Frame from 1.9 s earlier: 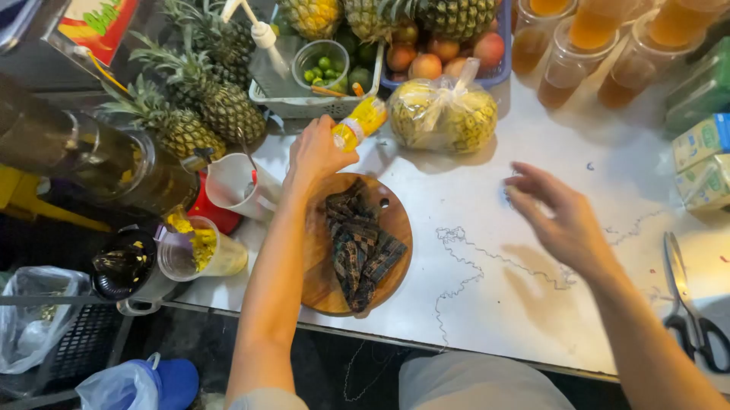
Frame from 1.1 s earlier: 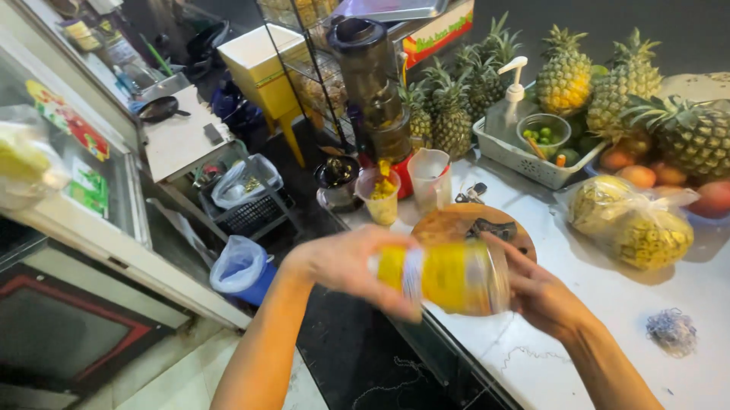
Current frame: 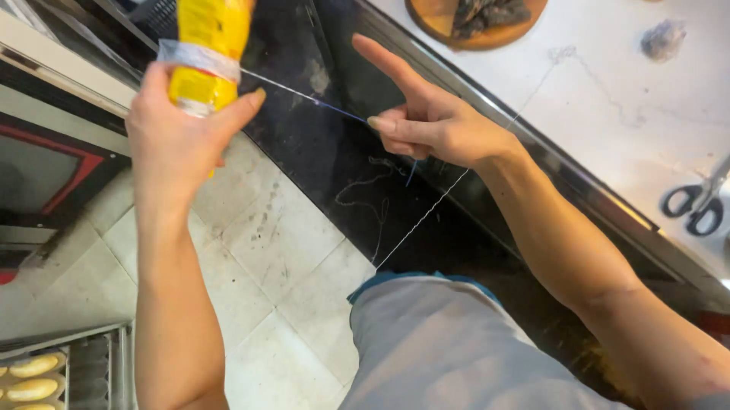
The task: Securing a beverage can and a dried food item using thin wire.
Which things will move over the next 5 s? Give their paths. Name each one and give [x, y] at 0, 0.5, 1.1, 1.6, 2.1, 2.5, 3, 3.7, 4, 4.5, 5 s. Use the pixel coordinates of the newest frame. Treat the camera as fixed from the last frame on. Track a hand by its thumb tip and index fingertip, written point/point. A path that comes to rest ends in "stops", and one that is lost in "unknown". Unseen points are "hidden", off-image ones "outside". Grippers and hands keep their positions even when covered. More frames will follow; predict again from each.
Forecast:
yellow bottle: [209, 51] [315, 139] [273, 99] [291, 125] [332, 183] [339, 210] [326, 138] [366, 199] [302, 87] [352, 157] [359, 213]
long thin white string: [428, 214] [397, 243] [387, 228] [386, 223] [392, 229] [417, 209] [395, 227] [382, 262] [429, 253] [474, 243] [421, 257]
left hand: [254, 101]/[200, 77] [311, 174]/[279, 158] [284, 130]/[246, 112] [281, 162]/[255, 134] [302, 213]/[289, 186] [292, 245]/[319, 211] [282, 202]/[316, 158] [321, 236]/[344, 193] [300, 134]/[267, 100] [332, 188]/[321, 156] [327, 236]/[336, 198]
right hand: [383, 127]/[362, 42] [329, 132]/[339, 146] [331, 135]/[318, 112] [315, 132]/[333, 157] [321, 122]/[347, 150] [366, 137]/[360, 85] [392, 143]/[379, 127] [370, 144]/[373, 79] [336, 150]/[338, 54] [370, 150]/[340, 53] [357, 147]/[348, 66]

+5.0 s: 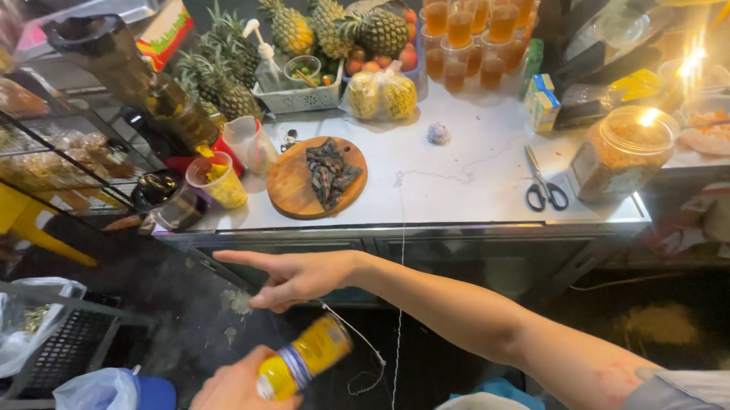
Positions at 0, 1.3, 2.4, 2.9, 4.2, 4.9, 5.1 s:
yellow bottle: [303, 359] [255, 313] [300, 322] [317, 372] [204, 261] [211, 277] [282, 314]
long thin white string: [367, 344] [351, 328] [342, 361] [318, 319] [310, 351] [350, 334] [339, 342]
left hand: [289, 404]/[276, 364] [271, 350]/[234, 335] [286, 368]/[265, 343] outside/[299, 381] [229, 307]/[194, 293] [235, 313]/[188, 304] [282, 380]/[273, 328]
right hand: [260, 302]/[218, 256] [258, 286]/[220, 228] [261, 275]/[231, 226] [278, 288]/[257, 246] [276, 285]/[251, 253] [279, 303]/[249, 249] [324, 316]/[263, 259]

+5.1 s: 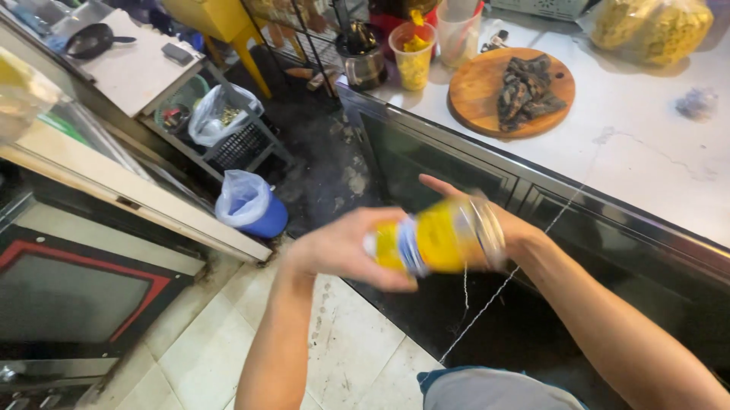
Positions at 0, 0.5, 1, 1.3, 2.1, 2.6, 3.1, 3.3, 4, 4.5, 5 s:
yellow bottle: [431, 239] [383, 171] [404, 192] [420, 248] [436, 284] [464, 287] [421, 190] [457, 284] [422, 242] [450, 279] [472, 278]
long thin white string: [467, 294] [460, 286] [473, 284] [484, 299] [462, 242] [460, 251] [490, 278] [488, 244] [483, 287] [482, 238] [494, 241]
left hand: [407, 294]/[416, 246] [382, 218]/[368, 198] [401, 231]/[376, 203] [386, 292]/[405, 252] [403, 305]/[397, 276] [425, 320]/[441, 286] [418, 251]/[416, 217] [433, 312]/[425, 275] [402, 271]/[387, 241] [421, 305]/[412, 272] [435, 304]/[439, 266]
right hand: [461, 262]/[421, 179] [442, 217]/[423, 172] [437, 208]/[416, 149] [444, 191]/[440, 138] [427, 191]/[425, 208] [455, 226]/[445, 175] [458, 213]/[446, 169] [449, 195]/[434, 145] [445, 200]/[425, 155] [441, 193]/[432, 145] [459, 200]/[449, 157]

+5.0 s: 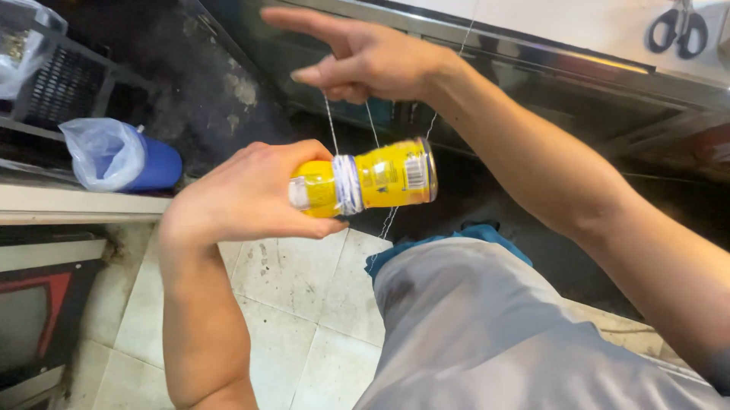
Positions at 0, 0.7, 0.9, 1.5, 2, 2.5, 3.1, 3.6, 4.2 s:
yellow bottle: [362, 180] [332, 159] [233, 84] [193, 81] [336, 138] [254, 165] [209, 106] [238, 70] [277, 68]
long thin white string: [372, 123] [365, 204] [368, 177] [342, 188] [335, 204] [278, 109] [283, 154] [298, 126] [305, 110]
left hand: [328, 233]/[321, 180] [302, 203]/[283, 164] [253, 133]/[210, 113] [234, 140]/[166, 114] [313, 193]/[283, 155] [224, 215]/[206, 178] [225, 195]/[219, 147] [270, 130]/[211, 107] [302, 138]/[246, 103]
right hand: [308, 83]/[270, 15] [307, 77]/[315, 99] [313, 111]/[271, 35] [252, 111]/[186, 20] [257, 82]/outside [319, 107]/[282, 9] [324, 146]/[289, 84] [343, 149]/[305, 51] [334, 130]/outside

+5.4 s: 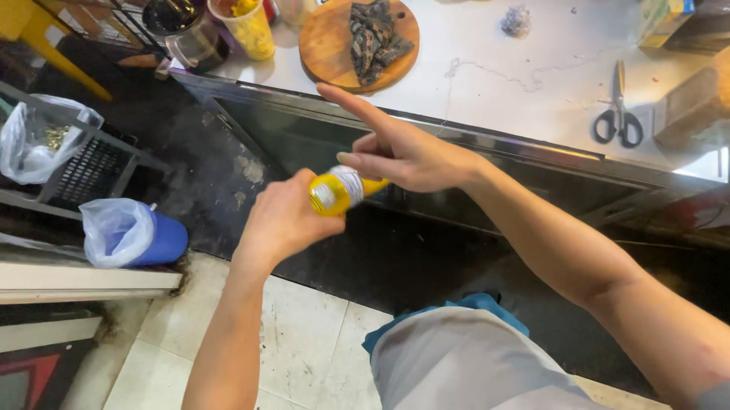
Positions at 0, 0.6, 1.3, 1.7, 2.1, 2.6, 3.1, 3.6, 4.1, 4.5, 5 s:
yellow bottle: [346, 188] [396, 214] [390, 202] [421, 249] [399, 140] [442, 221] [463, 224] [419, 112] [410, 124] [469, 243] [467, 158]
long thin white string: [453, 71] [377, 179] [516, 95] [507, 161] [418, 194] [448, 176] [454, 179] [432, 172] [424, 159] [463, 185] [477, 232]
left hand: [334, 227]/[311, 200] [373, 257]/[358, 211] [376, 243]/[353, 207] [381, 286]/[392, 247] [397, 193]/[371, 164] [402, 249]/[398, 216] [411, 268]/[431, 220] [415, 173]/[399, 146] [407, 176]/[377, 137] [420, 271]/[426, 232] [434, 220]/[431, 183]
right hand: [351, 163]/[328, 89] [373, 149]/[342, 77] [404, 161]/[386, 87] [422, 184]/[408, 140] [445, 222]/[438, 155] [481, 164]/[449, 90] [451, 154]/[439, 95] [453, 190]/[456, 127] [444, 179]/[445, 102] [467, 143]/[468, 65] [456, 184]/[455, 196]

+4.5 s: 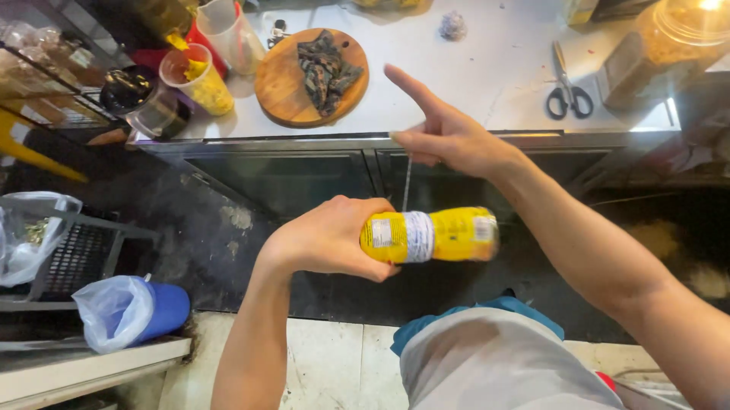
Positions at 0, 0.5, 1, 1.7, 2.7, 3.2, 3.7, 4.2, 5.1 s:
yellow bottle: [428, 236] [397, 155] [341, 123] [354, 170] [393, 12] [330, 11] [320, 18] outside outside
long thin white string: [407, 182] [430, 221] [370, 172] hidden [445, 36] [375, 19] [354, 28] [359, 2] [359, 2]
tangled ball of string: [453, 25] [453, 25] [453, 25] [453, 25] [453, 25] [453, 25] [453, 25] [453, 25] [468, 14]
left hand: [386, 274]/[389, 234] [384, 222]/[375, 187] [356, 179]/[321, 153] [345, 213]/[326, 193] [356, 35]/[373, 55] [323, 21]/[316, 50] [322, 45]/[305, 44] [361, 43]/[359, 40] outside/[453, 3]
right hand: [401, 141]/[386, 69] [408, 181]/[410, 192] [402, 191]/[391, 121] [367, 127]/[351, 48] [461, 101]/[462, 112] [408, 62]/[405, 69] [387, 66]/[390, 72] [426, 59]/[425, 57] [469, 32]/[469, 15]

